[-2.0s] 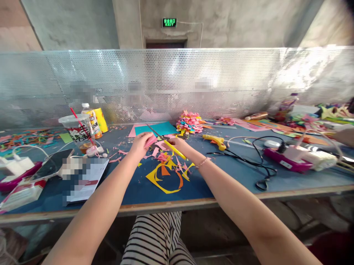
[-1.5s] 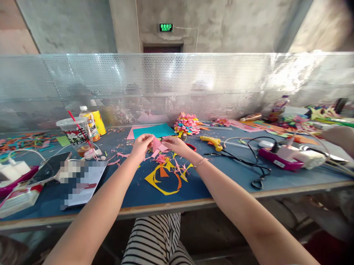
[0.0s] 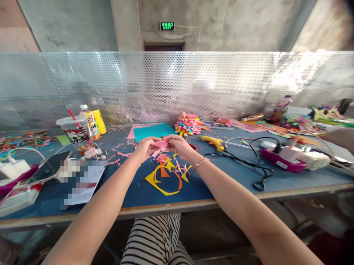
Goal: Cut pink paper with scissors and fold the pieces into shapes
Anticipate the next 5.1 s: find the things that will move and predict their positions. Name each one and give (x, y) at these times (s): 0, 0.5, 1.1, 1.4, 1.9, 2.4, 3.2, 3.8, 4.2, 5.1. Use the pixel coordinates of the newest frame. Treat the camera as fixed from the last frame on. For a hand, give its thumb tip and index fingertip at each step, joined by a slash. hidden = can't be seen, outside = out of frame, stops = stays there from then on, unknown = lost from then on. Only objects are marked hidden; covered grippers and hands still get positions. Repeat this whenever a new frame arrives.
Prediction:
left hand: (156, 144)/(159, 140) (163, 143)/(159, 140) (164, 143)/(160, 141) (166, 144)/(162, 142) (166, 145)/(162, 143) (164, 144)/(160, 141) (164, 144)/(160, 141) (165, 144)/(161, 142) (162, 140)/(160, 141) (161, 140)/(160, 141)

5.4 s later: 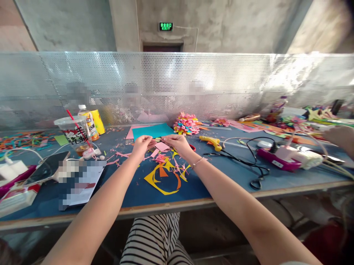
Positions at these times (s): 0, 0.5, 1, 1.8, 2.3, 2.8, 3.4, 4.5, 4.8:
yellow-handled scissors: (188, 146) (188, 146) (188, 146) (188, 146) (175, 145) (172, 144) (165, 143) stops
small pink paper square: (156, 141) (160, 140) (159, 140) (159, 140) (152, 138) (150, 135) (148, 132) stops
left hand: (154, 135)/(153, 138) (158, 140)/(155, 138) (156, 137)/(154, 137) (160, 139)/(157, 141) (153, 136)/(150, 136) (149, 132)/(149, 136) (153, 134)/(150, 134) stops
right hand: (165, 139)/(162, 139) (164, 141)/(163, 134) (163, 142)/(164, 139) (166, 137)/(164, 139) (180, 151)/(182, 148) unknown

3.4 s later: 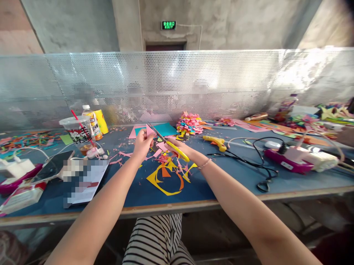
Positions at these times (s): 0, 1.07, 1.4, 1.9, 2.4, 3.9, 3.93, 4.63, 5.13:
small pink paper square: (150, 132) (149, 131) (151, 132) (153, 134) (153, 136) (153, 139) (153, 139) (155, 139) (156, 140)

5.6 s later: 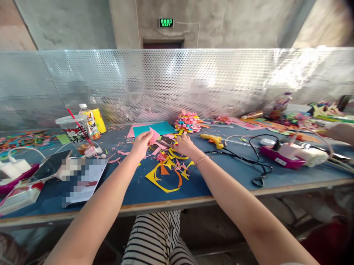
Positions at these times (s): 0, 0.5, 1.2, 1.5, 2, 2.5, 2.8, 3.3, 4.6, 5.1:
small pink paper square: (154, 135) (158, 139) (161, 139) (161, 139) (162, 139) (161, 138) (158, 139) (160, 139) (158, 136) (151, 134)
left hand: (154, 132)/(153, 134) (159, 138)/(154, 137) (159, 140)/(158, 137) (156, 139)/(157, 135) (159, 142)/(159, 137) (159, 141)/(159, 136) (156, 140)/(158, 135) (159, 140)/(156, 136) (158, 139)/(156, 139) (153, 136)/(152, 136)
right hand: (173, 144)/(175, 142) (163, 140)/(162, 141) (164, 139)/(168, 141) (166, 139)/(166, 137) (167, 136)/(167, 134) (167, 137)/(165, 136) (166, 139)/(162, 138) (166, 138)/(165, 133) (173, 149)/(176, 146) (172, 145)/(174, 147)

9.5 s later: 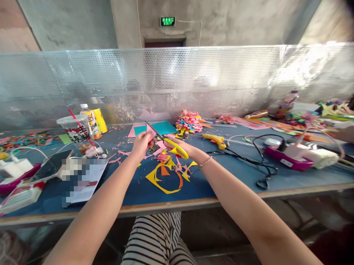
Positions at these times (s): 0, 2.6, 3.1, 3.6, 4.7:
yellow-handled scissors: (165, 140) hidden (165, 138) hidden (175, 151)
small pink paper square: (150, 132) (153, 135) (153, 135) (156, 136) (161, 139)
left hand: (152, 132)/(152, 137) (155, 134)/(154, 138) (155, 134)/(153, 138) (157, 136)/(156, 139) (160, 139)/(157, 138)

